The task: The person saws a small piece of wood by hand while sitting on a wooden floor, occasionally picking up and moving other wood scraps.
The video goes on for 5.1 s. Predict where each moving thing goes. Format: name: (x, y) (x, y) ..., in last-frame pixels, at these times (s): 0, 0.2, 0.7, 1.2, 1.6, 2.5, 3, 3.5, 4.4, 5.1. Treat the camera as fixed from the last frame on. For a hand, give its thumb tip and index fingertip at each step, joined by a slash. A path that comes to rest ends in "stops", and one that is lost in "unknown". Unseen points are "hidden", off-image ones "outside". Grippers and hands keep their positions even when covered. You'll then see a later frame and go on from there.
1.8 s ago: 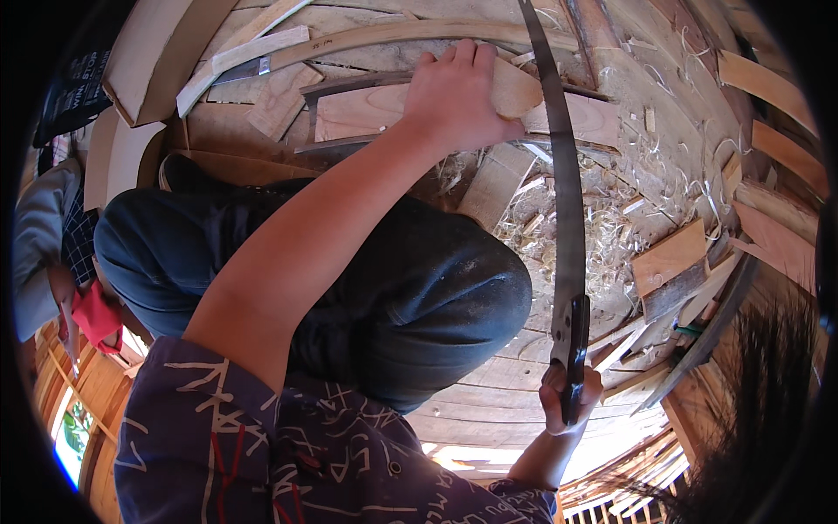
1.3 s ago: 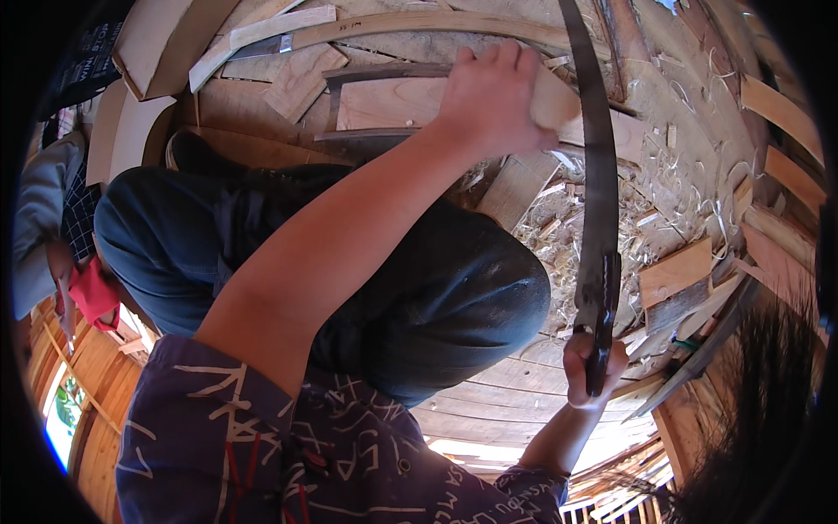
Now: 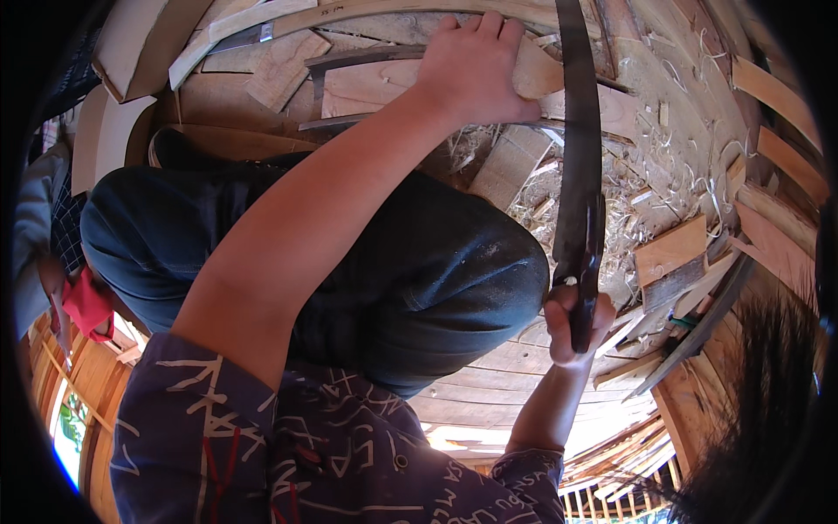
hand saw with dark handle: (583, 151) (587, 143) (581, 164) (584, 223) (594, 200) (594, 169) (563, 211) (564, 190) (577, 179) (574, 153)
small pointed wood block: (534, 71) (530, 61) (530, 66) (525, 57) (517, 45) (545, 83) (516, 48) stops
left hand: (536, 96)/(507, 17) (533, 95)/(498, 20) (533, 95)/(503, 17) (531, 87)/(489, 22) (526, 78)/(479, 13) (538, 113)/(516, 42) (519, 76)/(480, 2) (511, 71)/(483, 1) (522, 76)/(478, 5) (515, 76)/(482, 11)
right hand: (544, 309)/(559, 319) (556, 302)/(573, 311) (544, 319)/(562, 330) (545, 372)/(561, 380) (569, 372)/(587, 371) (557, 331)/(566, 339) (514, 366)/(529, 372) (517, 359)/(532, 359) (543, 353)/(552, 358) (544, 318)/(558, 327)

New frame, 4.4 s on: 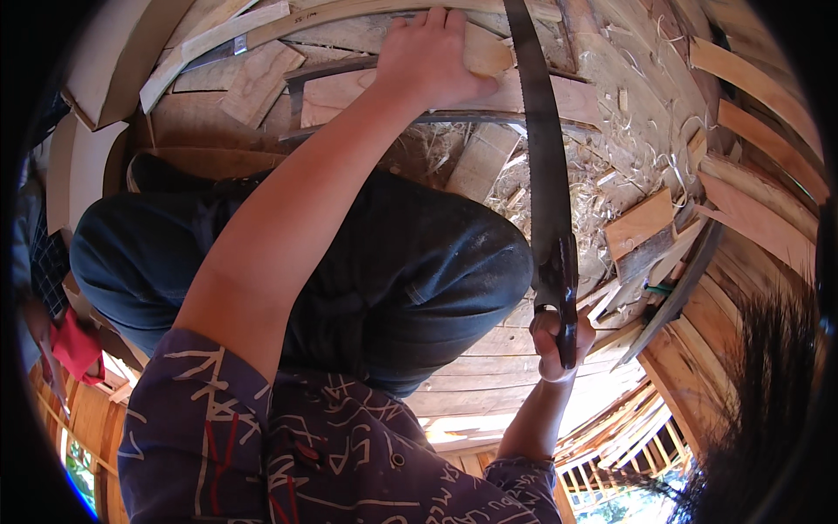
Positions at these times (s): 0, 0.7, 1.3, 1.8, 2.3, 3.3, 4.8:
hand saw with dark handle: (547, 170) (545, 147) (554, 168) (546, 131) (554, 177) (546, 233) (577, 203)
small pointed wood block: (484, 52) (484, 50) (487, 52) (487, 54) (483, 53) (538, 120) (535, 106)
left hand: (493, 80)/(449, 13) (486, 80)/(453, 18) (494, 83)/(455, 20) (495, 81)/(452, 18) (498, 85)/(447, 25) (528, 147)/(531, 72) (530, 140)/(522, 58)
right hand: (533, 332)/(542, 336) (531, 300)/(544, 307) (546, 338)/(556, 339) (539, 273)/(551, 283) (549, 345)/(559, 347) (498, 368)/(508, 371) (564, 334)/(575, 334)

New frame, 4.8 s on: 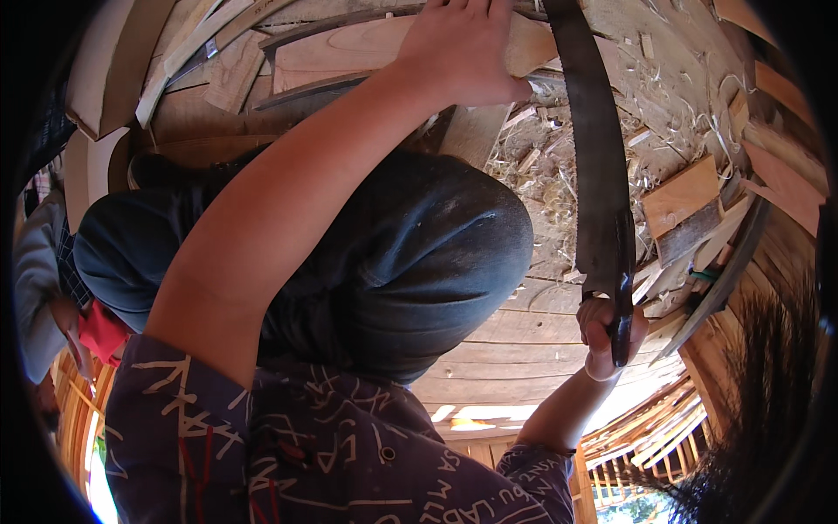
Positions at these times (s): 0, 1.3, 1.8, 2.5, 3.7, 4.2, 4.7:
hand saw with dark handle: (601, 164) (587, 173) (587, 145) (589, 172) (615, 184) (591, 126) (544, 210)
small pointed wood block: (529, 46) (531, 44) (527, 48) (526, 47) (520, 31) (533, 48) outside
left hand: (529, 85)/outside (528, 85)/outside (524, 81)/outside (527, 83)/(498, 1) (524, 60)/outside (514, 75)/(507, 1) (279, 28)/outside
right hand: (587, 325)/(601, 326) (544, 334)/(560, 340) (564, 303)/(577, 304) (560, 327)/(556, 337) (604, 377)/(615, 355) (556, 287)/(567, 301) (455, 351)/(471, 364)

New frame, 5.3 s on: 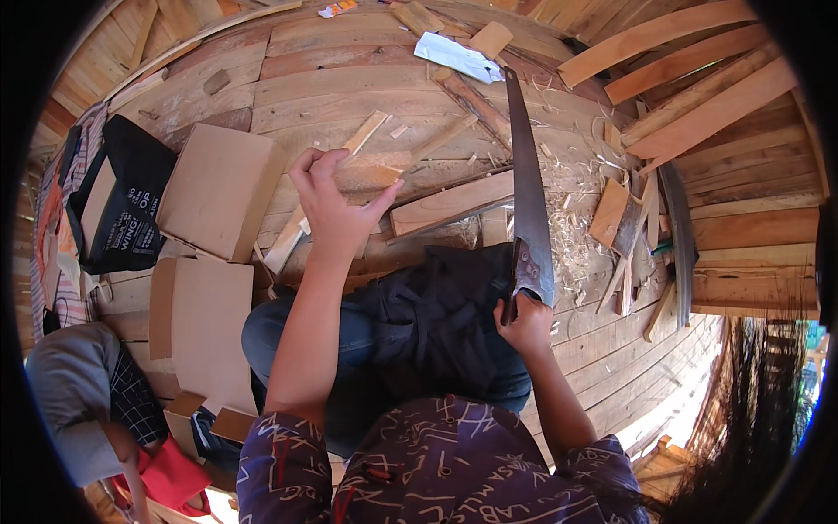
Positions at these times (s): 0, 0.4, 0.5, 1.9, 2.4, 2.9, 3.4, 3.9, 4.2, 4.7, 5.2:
hand saw with dark handle: (529, 203) (529, 209) (529, 205) (534, 210) (548, 214) (564, 229) (535, 206) (529, 198) (529, 200) (530, 194) (537, 214)
small pointed wood block: (371, 172) (351, 168) (365, 175) (486, 255) (448, 244) (500, 197) (492, 192) (495, 189) stops
left hand: (393, 183)/(339, 149) (384, 182)/(334, 139) (394, 195)/(352, 138) (477, 280)/(504, 213) (445, 267)/(453, 204) (492, 218)/(496, 168) (495, 210)/(479, 161) (500, 205)/(480, 167) (500, 206)/(479, 168) (500, 204)/(481, 167) (499, 199)/(474, 164)
right hand: (501, 300)/(517, 313) (499, 299)/(514, 311) (499, 298)/(514, 311) (500, 310)/(516, 319) (545, 307)/(554, 318) (569, 322)/(576, 334) (562, 286)/(568, 293) (557, 268)/(560, 277) (558, 275)/(565, 281) (559, 267)/(569, 275) (569, 293)/(577, 300)

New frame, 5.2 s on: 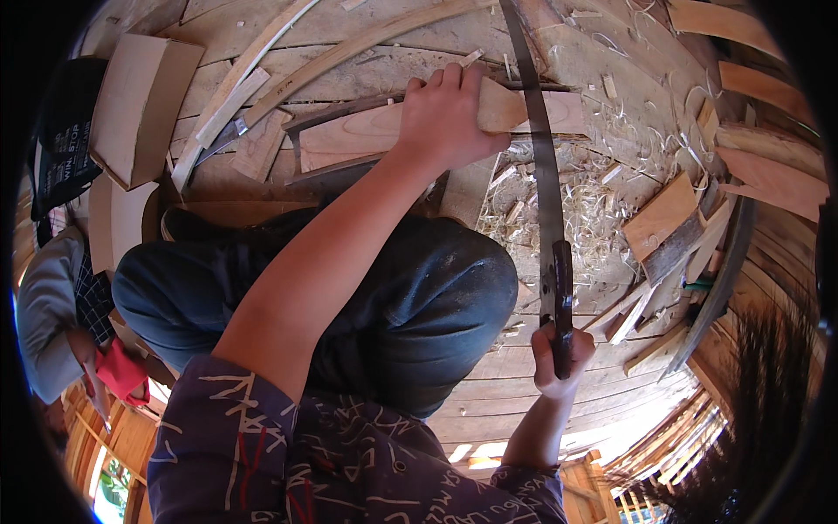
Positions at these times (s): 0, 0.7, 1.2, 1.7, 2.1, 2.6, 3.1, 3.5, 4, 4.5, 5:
hand saw with dark handle: (547, 183) (544, 191) (561, 189) (567, 205) (571, 208) (563, 194) (550, 162) (564, 226) (577, 211) (581, 213) (568, 175)
small pointed wood block: (499, 106) (496, 103) (495, 100) (500, 94) (499, 92) (495, 91) (500, 98) (494, 93) (488, 89) (487, 86) (500, 103)
left hand: (497, 133)/(473, 67) (497, 130)/(470, 67) (495, 132)/(473, 66) (499, 122)/(470, 59) (496, 122)/(469, 59) (497, 121)/(467, 58) (498, 126)/(475, 64) (499, 118)/(465, 60) (498, 116)/(458, 58) (493, 114)/(455, 57) (502, 132)/(478, 68)
right hand: (532, 334)/(540, 346) (526, 330)/(535, 343) (560, 333)/(564, 342) (563, 356)/(569, 364) (564, 364)/(571, 369) (564, 343)/(571, 354) (544, 303)/(550, 317) (552, 375)/(559, 386) (580, 362)/(592, 369) (585, 381)/(594, 379) (590, 316)/(592, 328)

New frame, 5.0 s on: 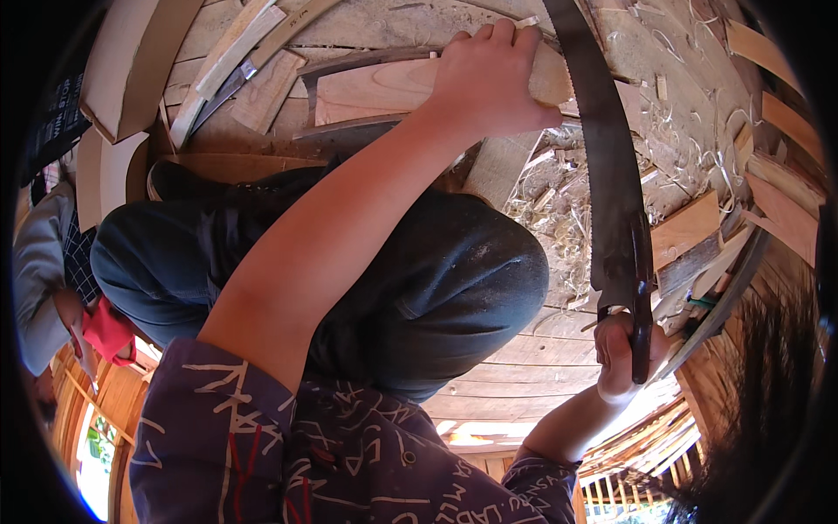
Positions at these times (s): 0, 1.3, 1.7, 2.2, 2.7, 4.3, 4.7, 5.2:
hand saw with dark handle: (613, 170) (616, 129) (613, 116) (608, 107) (611, 103) (604, 183) (593, 214) (601, 209)
right hand: (613, 328)/(611, 339) (599, 253)/(595, 260) (600, 246)/(597, 251) (595, 232)/(594, 239) (598, 224)/(595, 230) (579, 325)/(580, 332) (560, 366)/(548, 367) (567, 369)/(569, 371)

